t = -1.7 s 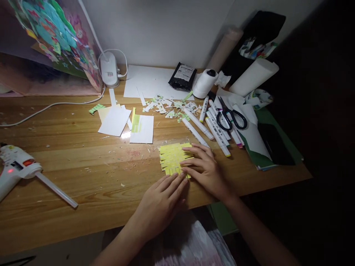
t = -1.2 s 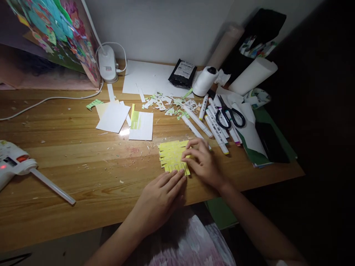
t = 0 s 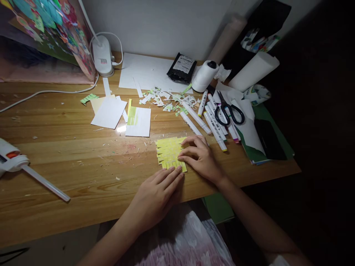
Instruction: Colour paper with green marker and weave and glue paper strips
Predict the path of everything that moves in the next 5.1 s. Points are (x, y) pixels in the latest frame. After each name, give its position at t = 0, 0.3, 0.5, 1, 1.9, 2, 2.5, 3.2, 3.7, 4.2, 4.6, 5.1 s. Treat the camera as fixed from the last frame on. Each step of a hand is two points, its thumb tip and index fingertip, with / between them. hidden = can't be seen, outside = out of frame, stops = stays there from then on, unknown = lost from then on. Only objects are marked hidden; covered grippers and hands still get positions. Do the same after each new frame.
right hand: (180, 156)/(180, 157) (183, 150)/(183, 152) (182, 154)/(182, 156) (183, 151)/(182, 153) (176, 159)/(176, 161) (175, 159)/(175, 162) (182, 154)/(182, 154) (185, 151)/(185, 152) (203, 140)/(202, 143) (248, 67)/(269, 66) (194, 18)/(191, 22) (175, 94)/(166, 84)

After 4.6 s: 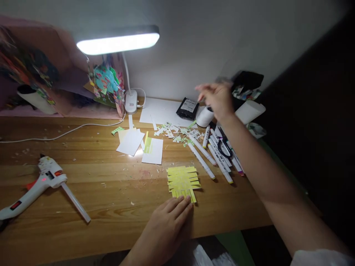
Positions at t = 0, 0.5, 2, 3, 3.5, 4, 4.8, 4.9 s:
yellow-green woven paper mat: (183, 183) (183, 182) (185, 182) (183, 182) (184, 183) (182, 176) (183, 160) (184, 160)
left hand: (189, 225)/(196, 207) (186, 223)/(196, 207) (182, 204)/(182, 191) (179, 194)/(179, 193) (183, 209)/(178, 188) (177, 184)/(179, 182) (177, 165)/(175, 174) (177, 165)/(176, 172)
right hand: (198, 91)/(196, 92) (185, 130)/(178, 122) (196, 191)/(192, 190) (193, 189)/(185, 188) (190, 185)/(182, 187) (188, 181)/(185, 180) (186, 167)/(183, 164) (187, 166)/(185, 164)

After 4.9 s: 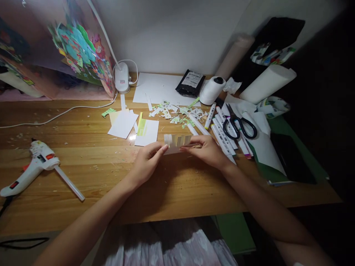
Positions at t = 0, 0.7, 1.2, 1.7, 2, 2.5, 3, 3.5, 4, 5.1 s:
yellow-green woven paper mat: (177, 143) (177, 138) (182, 122) (157, 185) (157, 197) (153, 199) (153, 202) (153, 201) (153, 204) (149, 192)
strip of clear tape: hidden hidden hidden hidden hidden (156, 180) (160, 192) (165, 194) (167, 192) (180, 195)
left hand: (168, 148)/(168, 155) (170, 145)/(172, 144) (173, 137)/(175, 125) (160, 164)/(162, 163) (160, 174)/(161, 178) (157, 174)/(157, 179) (158, 176)/(158, 180) (158, 177)/(156, 181) (161, 181)/(161, 181) (152, 171)/(149, 171)
right hand: (180, 148)/(179, 146) (183, 139)/(185, 141) (196, 134)/(197, 134) (164, 215)/(158, 189) (164, 171)/(163, 161) (163, 172)/(159, 175) (167, 182)/(162, 182) (166, 186)/(164, 188) (168, 187)/(169, 192) (181, 196)/(189, 203)

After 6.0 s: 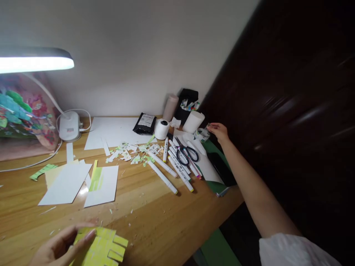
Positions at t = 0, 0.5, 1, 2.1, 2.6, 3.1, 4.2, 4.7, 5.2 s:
yellow-green woven paper mat: (96, 261) (97, 258) (98, 254) (123, 218) (122, 218) (122, 218) (122, 218) (127, 214) (127, 212)
white hot glue gun: hidden hidden hidden outside hidden hidden (158, 213) (169, 233) (158, 234)
white card with green colouring: (102, 185) (102, 185) (102, 185) (102, 185) (103, 188) (103, 191) (97, 163) stops

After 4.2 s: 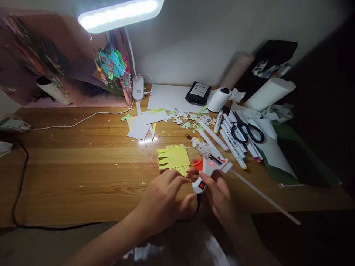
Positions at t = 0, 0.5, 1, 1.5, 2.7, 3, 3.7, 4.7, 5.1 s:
white hot glue gun: (211, 164) (217, 183) (207, 180) (205, 177) (211, 180) (223, 178) (229, 177) (213, 179) (212, 177)
left hand: (191, 192)/(192, 181) (174, 163)/(173, 166) (170, 159)/(171, 161) (171, 159)/(171, 162) (172, 162)/(171, 164) (173, 165)/(173, 168) (179, 173)/(173, 165) (176, 156)/(176, 157) (176, 156)/(176, 158)
right hand: (199, 170)/(194, 164) (205, 192)/(199, 191) (199, 189)/(196, 197) (197, 186)/(202, 207) (204, 188)/(198, 193) (215, 184)/(206, 189) (220, 184)/(208, 183) (206, 187)/(205, 197) (205, 186)/(210, 205)

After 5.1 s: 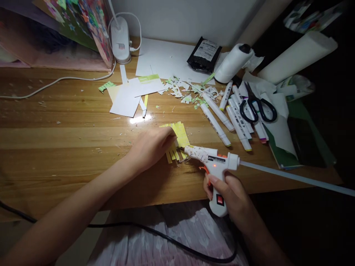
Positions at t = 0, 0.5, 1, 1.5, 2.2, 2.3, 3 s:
yellow-green woven paper mat: (176, 140) (177, 140) (178, 140) (178, 139) (182, 138) (184, 139) (181, 142)
white hot glue gun: (215, 163) (215, 162) (230, 168) (245, 166) (242, 166) (236, 167) (221, 163)
left hand: (172, 138)/(172, 140) (172, 139)/(173, 141) (175, 143)/(173, 147) (183, 148)/(177, 153) (184, 142)/(181, 145) (182, 138)/(180, 142) (179, 134)/(178, 138)
right hand: (207, 173)/(211, 192) (206, 172)/(210, 195) (220, 177)/(209, 179) (232, 175)/(216, 173) (230, 176)/(218, 178) (225, 176)/(214, 180) (212, 173)/(213, 189)

